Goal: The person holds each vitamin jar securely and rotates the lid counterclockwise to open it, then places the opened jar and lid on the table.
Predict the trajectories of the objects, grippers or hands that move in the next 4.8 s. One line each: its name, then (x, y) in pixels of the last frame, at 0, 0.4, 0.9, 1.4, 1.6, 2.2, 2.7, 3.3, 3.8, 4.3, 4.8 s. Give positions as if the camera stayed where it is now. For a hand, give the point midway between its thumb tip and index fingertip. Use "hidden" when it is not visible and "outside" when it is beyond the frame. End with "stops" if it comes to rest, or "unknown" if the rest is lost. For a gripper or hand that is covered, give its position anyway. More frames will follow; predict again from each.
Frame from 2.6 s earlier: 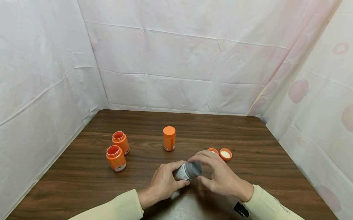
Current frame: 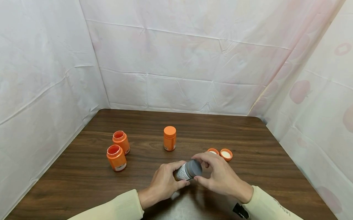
gray vitamin jar: (183, 172) (183, 172) (183, 173) (183, 172) (183, 172) (184, 172) (183, 170) (180, 168) (178, 166) (175, 164) (170, 161)
gray lid with orange inner rim: (194, 168) (194, 169) (194, 169) (194, 168) (195, 168) (198, 167) (200, 166) (202, 166) (205, 165) (208, 164) (212, 162)
left hand: (189, 177) (188, 176) (189, 176) (189, 176) (189, 176) (188, 175) (185, 174) (182, 172) (180, 170) (177, 169) (173, 165)
right hand: (193, 171) (194, 170) (191, 171) (191, 170) (192, 172) (195, 170) (198, 170) (201, 170) (205, 170) (209, 167) (213, 166)

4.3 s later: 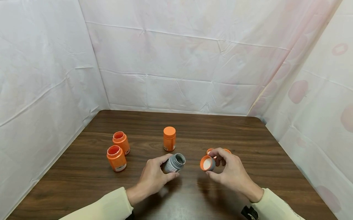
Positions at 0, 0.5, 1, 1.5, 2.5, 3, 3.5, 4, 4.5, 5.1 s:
gray vitamin jar: (174, 164) (169, 161) (164, 158) (160, 155) (155, 153) (153, 151) (149, 146) (146, 141) (144, 142) (142, 143)
gray lid with orange inner rim: (207, 164) (212, 162) (218, 162) (223, 162) (228, 166) (229, 168) stops
left hand: (177, 168) (173, 165) (167, 160) (162, 158) (156, 154) (153, 152) (149, 146) (144, 141) (143, 141) (142, 135)
right hand: (208, 167) (213, 165) (219, 165) (225, 166) (230, 169) (232, 172) (232, 171) (230, 171) (228, 172) (225, 169)

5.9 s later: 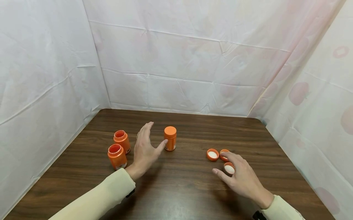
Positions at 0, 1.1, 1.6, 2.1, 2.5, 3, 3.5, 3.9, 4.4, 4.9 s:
orange vitamin jar: (171, 142) (171, 142) (171, 142) (171, 142) (170, 141) (169, 141) (170, 143) (170, 145) (168, 150) (168, 154)
orange jar lid: (170, 131) (170, 131) (170, 131) (170, 131) (170, 131) (169, 131) (170, 133) (170, 135) (170, 139) (172, 144)
left hand: (158, 132) (166, 137) (167, 137) (168, 137) (169, 137) (169, 137) (170, 139) (171, 142) (170, 146) (171, 151)
right hand: (216, 164) (207, 171) (202, 176) (202, 176) (203, 177) (203, 176) (203, 176) stops

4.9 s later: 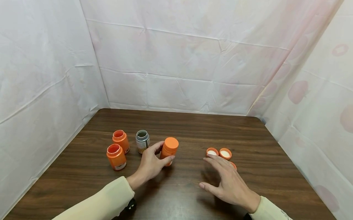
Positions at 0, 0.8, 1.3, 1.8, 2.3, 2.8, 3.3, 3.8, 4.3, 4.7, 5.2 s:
orange vitamin jar: (168, 154) (170, 162) (173, 165) (176, 169) (179, 171) (181, 174) stops
orange jar lid: (172, 144) (176, 153) (180, 158) (184, 163) (189, 167) (193, 170) (195, 172) stops
left hand: (170, 151) (174, 160) (177, 165) (181, 170) (185, 174) (188, 177) stops
right hand: (201, 173) (200, 171) (198, 169) (195, 170) (193, 170) (192, 172) (191, 175) (191, 175) (191, 175) (191, 175) (192, 177)

